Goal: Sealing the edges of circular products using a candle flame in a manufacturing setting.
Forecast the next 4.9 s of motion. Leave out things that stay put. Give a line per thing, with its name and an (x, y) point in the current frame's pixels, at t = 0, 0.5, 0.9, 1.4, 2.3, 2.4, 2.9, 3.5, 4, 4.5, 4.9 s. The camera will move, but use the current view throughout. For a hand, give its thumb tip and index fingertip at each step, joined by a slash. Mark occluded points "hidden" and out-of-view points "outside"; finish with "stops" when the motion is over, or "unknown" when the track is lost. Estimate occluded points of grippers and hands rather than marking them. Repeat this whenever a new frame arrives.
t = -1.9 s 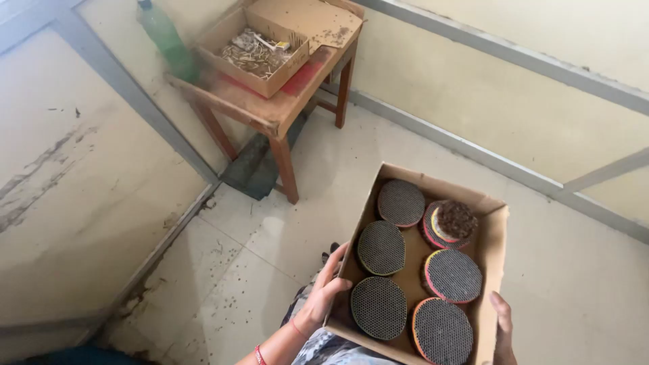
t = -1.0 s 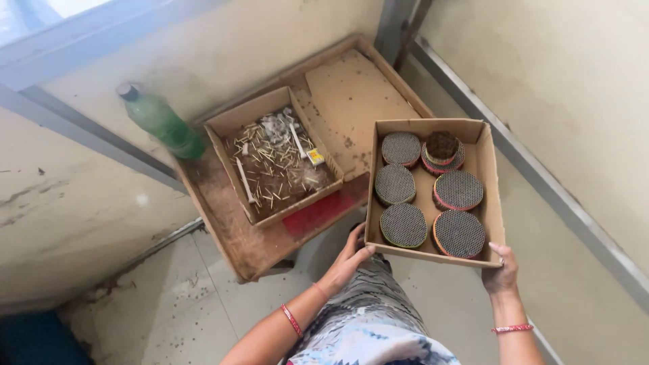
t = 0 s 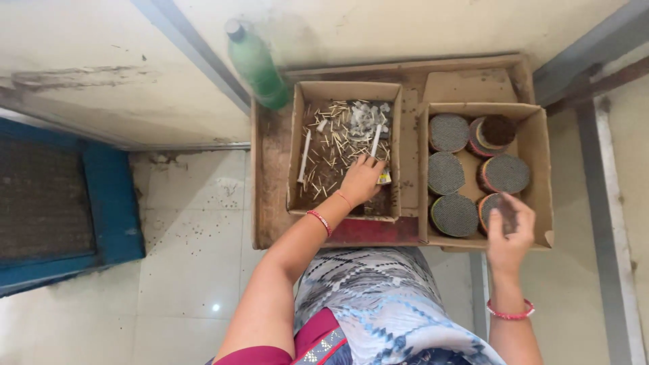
yellow matchbox: (384, 176) (369, 195) (374, 198) (376, 223) (388, 205) (392, 202) (388, 190) (359, 155) stops
matchstick: hidden hidden hidden hidden (360, 181) (363, 179) (356, 179) (347, 133) (356, 140) (364, 148) (361, 149)
white candle: (376, 141) (376, 141) (376, 141) (376, 141) (376, 141) (376, 141) (376, 141) (399, 142) (384, 171) (378, 178) (376, 179)
left hand: (376, 183)/(383, 163) (374, 215)/(373, 181) (371, 214)/(366, 181) (367, 227)/(388, 197) (361, 190)/(366, 175) (365, 185)/(369, 175) (357, 179)/(359, 170) (339, 134)/(337, 130) (350, 141)/(348, 138) (356, 150)/(356, 144) (353, 151)/(354, 144)
right hand: (496, 210)/(505, 196) (388, 192)/(381, 177) (382, 195)/(383, 176) (372, 222)/(371, 194) (384, 218)/(382, 191) (392, 212)/(389, 191) (402, 198)/(390, 183) (391, 155)/(403, 148) (383, 175)/(386, 168) (381, 182)/(378, 175) (379, 182)/(377, 174)

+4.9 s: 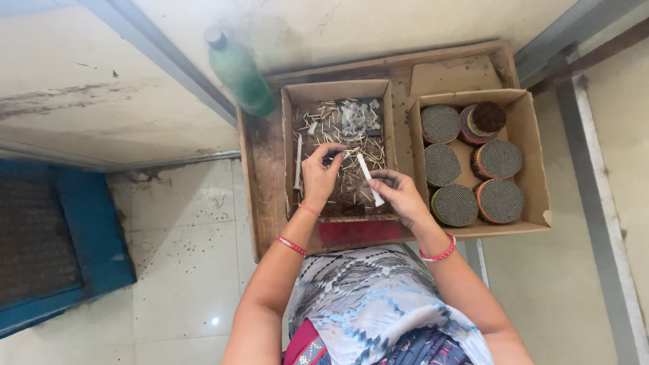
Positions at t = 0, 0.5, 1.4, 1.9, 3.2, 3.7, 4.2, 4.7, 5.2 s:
matchstick: (351, 151) (341, 148) (315, 116) (351, 121) (356, 129) (366, 128) (361, 126) (359, 127) (340, 90)
white candle: (369, 179) (372, 174) (390, 157) (385, 130) (391, 118) (399, 161) (402, 167) (403, 167) (411, 173)
left hand: (343, 153)/(343, 146) (334, 152)/(331, 149) (322, 129)/(313, 118) (358, 147)/(348, 127) (348, 132)/(347, 128) (360, 129)/(355, 130) (356, 127)/(349, 129) (356, 128)/(349, 129) (330, 96)/(332, 94)
right hand: (373, 182)/(369, 174) (373, 179)/(370, 172) (376, 171)/(375, 168) (365, 143)/(368, 135) (375, 133)/(383, 123) (388, 167)/(383, 158) (391, 171)/(385, 162) (392, 170)/(385, 163) (402, 176)/(394, 168)

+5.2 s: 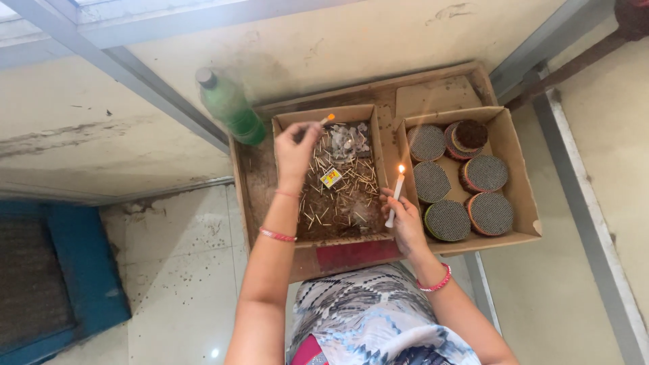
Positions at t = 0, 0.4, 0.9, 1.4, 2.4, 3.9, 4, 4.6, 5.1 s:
yellow matchbox: (331, 177) (331, 177) (331, 179) (331, 170) (298, 141) stops
white candle: (396, 200) (396, 200) (401, 206) (396, 208) (295, 197) (344, 223) stops
small round banded bundle: (469, 136) (469, 136) (469, 136) (469, 136) (469, 136) (384, 223) stops
left hand: (315, 127)/(317, 124) (291, 176)/(284, 174) (327, 177)/(318, 176) (329, 176)/(323, 159) (295, 217)/(295, 207) (328, 234)/(328, 225) stops
right hand: (390, 198)/(383, 190) (392, 198)/(384, 190) (397, 202)/(390, 195) (389, 207)/(385, 197) (438, 171)/(452, 154) (408, 213)/(394, 208) stops

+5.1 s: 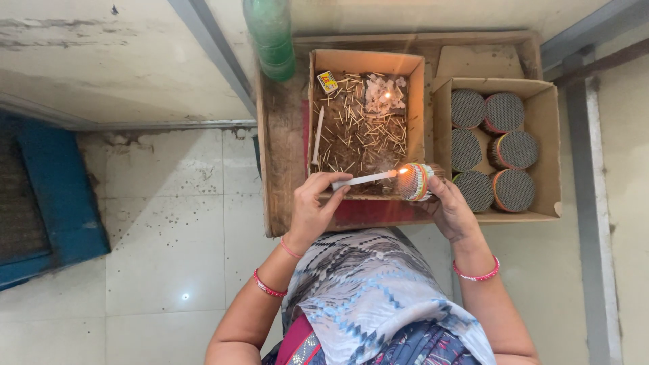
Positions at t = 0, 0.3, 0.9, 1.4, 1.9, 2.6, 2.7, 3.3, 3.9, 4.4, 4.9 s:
white candle: (364, 179) (370, 183) (374, 188) (373, 187) (369, 178) (370, 186) (371, 186) (377, 190) (376, 186) (372, 176) (370, 176)
left hand: (346, 187)/(347, 176) (352, 193)/(353, 181) (356, 197)/(359, 186) (354, 196)/(358, 184) (352, 187)/(353, 176) (352, 194)/(355, 183) (353, 194)/(356, 183) (359, 199)/(363, 185) (358, 195)/(361, 182) (355, 183)/(357, 171) (353, 183)/(355, 173)
right hand: (434, 177)/(414, 174) (436, 176)/(416, 176) (442, 173)/(421, 175) (445, 176)/(422, 174) (445, 178)/(419, 176) (450, 169)/(425, 165) (450, 169)/(425, 164) (448, 167)/(426, 164) (446, 170)/(422, 168) (440, 175)/(417, 174) (445, 176)/(420, 174)

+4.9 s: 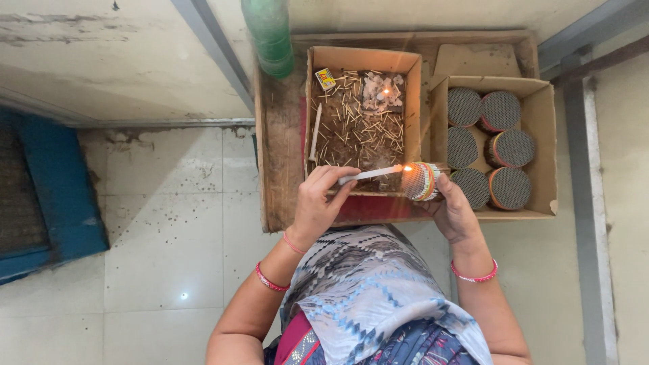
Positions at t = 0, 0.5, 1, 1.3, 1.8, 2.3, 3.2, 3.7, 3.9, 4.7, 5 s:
white candle: (370, 174) (372, 173) (378, 185) (378, 182) (378, 188) (373, 171) (374, 175) (381, 173) (388, 185) (377, 147) (421, 149)
small round banded bundle: (423, 181) (424, 182) (429, 177) (427, 178) (432, 176) (426, 178) (426, 178) (426, 179) (429, 177) (421, 184) (406, 182)
left hand: (353, 182)/(355, 171) (355, 182)/(357, 170) (360, 193)/(364, 181) (360, 191)/(365, 178) (359, 195)/(363, 182) (355, 179)/(358, 168) (356, 185)/(362, 173) (362, 183)/(366, 170) (369, 193)/(372, 181) (360, 161)/(356, 155) (386, 168)/(390, 165)
right hand: (444, 175)/(420, 173) (445, 176)/(419, 176) (452, 170)/(426, 166) (448, 172)/(424, 169) (454, 169)/(430, 165) (450, 171)/(425, 167) (450, 172)/(425, 167) (448, 172)/(423, 169) (451, 170)/(427, 167) (448, 169)/(413, 171) (428, 170)/(397, 155)

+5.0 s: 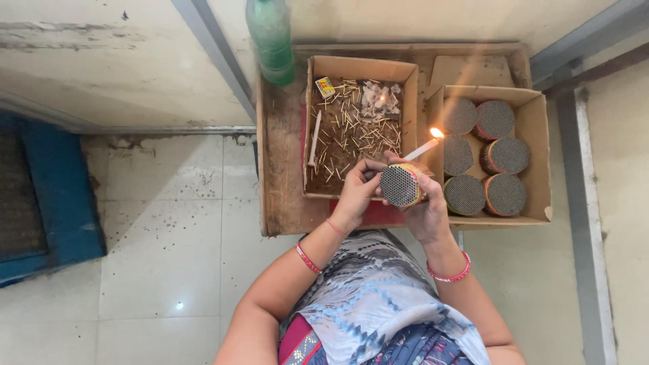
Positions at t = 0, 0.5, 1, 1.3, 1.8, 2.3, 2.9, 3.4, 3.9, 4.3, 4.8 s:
white candle: (416, 153) (423, 141) (430, 138) (428, 140) (428, 136) (446, 139) (428, 153) (436, 145) (370, 164) (381, 185) (381, 185)
small round banded bundle: (402, 186) (410, 186) (413, 182) (416, 181) (422, 178) (429, 175) (409, 199) (425, 188) (429, 181) (428, 195) (424, 198)
left hand: (383, 172)/(386, 170) (414, 143)/(411, 105) (417, 143)/(410, 101) (415, 133)/(402, 89) (426, 144)/(412, 97) (379, 124)/(353, 92) (422, 136)/(408, 80) (399, 170)/(412, 160) (346, 176)/(352, 169) (360, 190)/(362, 180) (362, 189)/(363, 180)
right hand: (423, 173)/(393, 159) (416, 165)/(401, 156) (421, 162)/(407, 152) (419, 163)/(405, 156) (422, 161)/(410, 150) (467, 154)/(428, 149) (427, 179)/(410, 164) (455, 161)/(416, 162) (448, 182)/(429, 170) (449, 195)/(427, 186) (440, 197)/(424, 186)

